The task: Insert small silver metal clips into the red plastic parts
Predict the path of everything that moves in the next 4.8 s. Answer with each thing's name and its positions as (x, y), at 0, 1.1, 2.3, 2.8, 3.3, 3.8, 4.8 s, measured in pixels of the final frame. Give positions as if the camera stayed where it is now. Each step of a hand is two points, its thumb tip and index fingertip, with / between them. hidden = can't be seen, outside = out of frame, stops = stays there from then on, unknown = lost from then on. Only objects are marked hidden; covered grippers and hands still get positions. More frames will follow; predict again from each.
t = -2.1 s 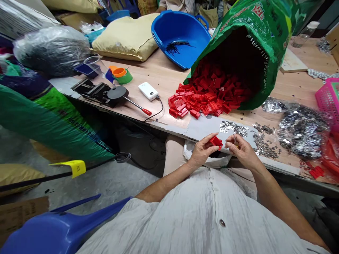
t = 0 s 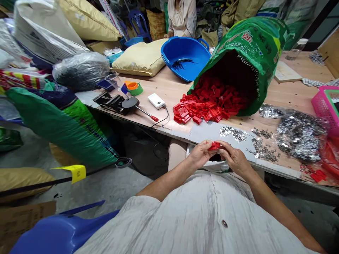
red plastic part: hidden hidden (197, 120) (203, 128) (211, 138) (212, 143) (216, 149)
left hand: (213, 142)/(210, 145) (212, 143)/(213, 146) (200, 125)/(198, 116) (204, 133)/(205, 122) (213, 144)/(216, 128) (220, 150)/(217, 140) (220, 150)/(221, 144)
right hand: (221, 151)/(215, 142) (220, 147)/(215, 147) (249, 135)/(251, 134) (237, 138)/(237, 139) (218, 143)/(218, 143) (224, 146)/(223, 145) (222, 147)/(224, 149)

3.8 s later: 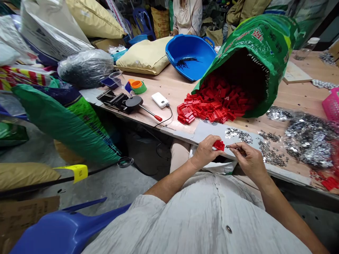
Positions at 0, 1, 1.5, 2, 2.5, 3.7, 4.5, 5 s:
red plastic part: (219, 145) (223, 151) (225, 151) (223, 158) (221, 159) (212, 144) stops
small yellow-handled screwdriver: hidden hidden (238, 147) (237, 153) (235, 156) hidden hidden hidden
left hand: (227, 153)/(224, 143) (228, 153)/(228, 147) (230, 154)/(229, 148) (228, 160)/(229, 155) (228, 167)/(224, 157) (216, 149)/(213, 135) stops
right hand: (232, 149)/(230, 148) (229, 150)/(231, 152) (230, 149)/(232, 151) (228, 156)/(231, 155) (229, 159)/(228, 157) (229, 135)/(228, 136) stops

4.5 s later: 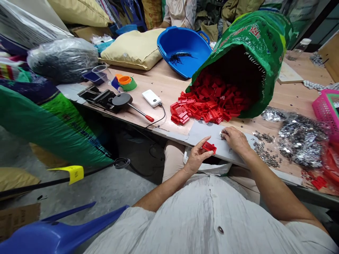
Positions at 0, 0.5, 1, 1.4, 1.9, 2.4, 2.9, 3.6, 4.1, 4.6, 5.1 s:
red plastic part: (209, 147) (208, 146) (211, 145) (215, 148) (215, 145) (217, 150) (212, 148) (214, 145) (215, 146) (211, 147) (215, 154)
left hand: (214, 153)/(210, 137) (213, 151)/(209, 136) (217, 150)/(214, 137) (219, 153)/(220, 141) (219, 151)/(215, 136) (223, 157)/(219, 147) (217, 152)/(218, 142) (218, 152)/(221, 144) (216, 150)/(220, 145) (216, 150)/(215, 143) (214, 148)/(214, 151)
right hand: (224, 135)/(223, 134) (224, 136)/(224, 135) (223, 141)/(222, 141) (218, 146)/(219, 144) (223, 149)/(224, 148) (220, 152)/(224, 152) (227, 152)/(222, 148) (224, 154)/(219, 151) (223, 152)/(218, 152) (225, 156)/(220, 148) (223, 158)/(217, 149)

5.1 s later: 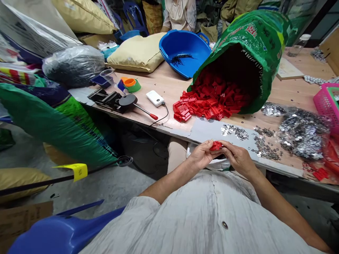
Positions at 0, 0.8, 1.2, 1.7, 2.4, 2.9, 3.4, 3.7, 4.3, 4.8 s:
red plastic part: hidden hidden hidden hidden (185, 116) (197, 123) (198, 129) (193, 126) (212, 145) (222, 146)
small yellow-handled screwdriver: hidden hidden (232, 143) (236, 144) (239, 145) (239, 145) (244, 142) (276, 138) hidden hidden
left hand: (215, 141)/(215, 144) (214, 146)/(210, 150) (212, 158)/(211, 154) (212, 157)/(212, 155) (189, 120)/(184, 112) (202, 126)/(198, 117) (201, 133)/(200, 123) (198, 127)/(197, 124) (217, 140)/(216, 136) (229, 156)/(226, 142)
right hand: (223, 149)/(217, 142) (228, 143)/(218, 143) (230, 144)/(224, 146) (230, 147)/(230, 150) (235, 146)/(234, 152) (234, 146)/(234, 152) (240, 144)/(239, 150) (266, 140)/(262, 141) (257, 151)/(257, 151) (251, 148)/(251, 148)

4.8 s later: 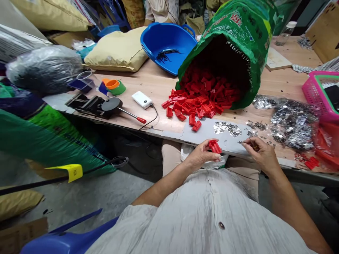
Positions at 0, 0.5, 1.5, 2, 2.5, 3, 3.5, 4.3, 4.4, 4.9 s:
red plastic part: (215, 147) (217, 150) (217, 151) (217, 151) (218, 151) (218, 149) (218, 153) (213, 155) (210, 153) (202, 144)
small yellow-handled screwdriver: hidden hidden hidden hidden (231, 144) (232, 146) (229, 147) (225, 150) (223, 150) hidden
left hand: (222, 157)/(219, 141) (222, 158)/(225, 146) (217, 149)/(219, 151) (218, 150)/(218, 152) (219, 154)/(221, 147) (223, 156)/(224, 146) (223, 158)/(223, 148) (218, 162)/(217, 153) (214, 159)/(213, 151) (203, 146)/(203, 135)
right hand: (244, 145)/(244, 144) (226, 148)/(220, 147) (223, 150)/(218, 151) (223, 148)/(224, 149) (222, 150)/(224, 148) (224, 150)/(224, 147) (221, 150)/(222, 148) (219, 157)/(218, 151) (217, 156)/(216, 150) (218, 132)/(216, 132)

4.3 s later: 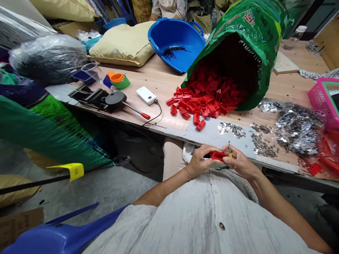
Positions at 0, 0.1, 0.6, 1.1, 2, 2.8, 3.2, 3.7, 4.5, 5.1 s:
red plastic part: (218, 155) (215, 153) (207, 144) (208, 142) (212, 141) (212, 139) (212, 139) (212, 140) (213, 144) (213, 147)
small yellow-handled screwdriver: (230, 151) (227, 150) hidden hidden hidden (222, 144) (221, 145) (220, 145) hidden hidden
left hand: (223, 163)/(221, 153) (219, 159)/(217, 151) (209, 146)/(208, 134) (209, 143)/(208, 132) (215, 144)/(215, 133) (215, 145)/(218, 136) (215, 145)/(217, 137) (215, 145)/(217, 138) (211, 139)/(209, 143) (211, 140)/(214, 143)
right hand: (223, 158)/(222, 152) (222, 156)/(220, 150) (222, 132)/(220, 133) (224, 131)/(222, 131) (219, 148)/(217, 147) (222, 146)/(217, 144) (221, 146)/(216, 145) (221, 146)/(216, 145) (221, 151)/(215, 140) (220, 148)/(215, 144)

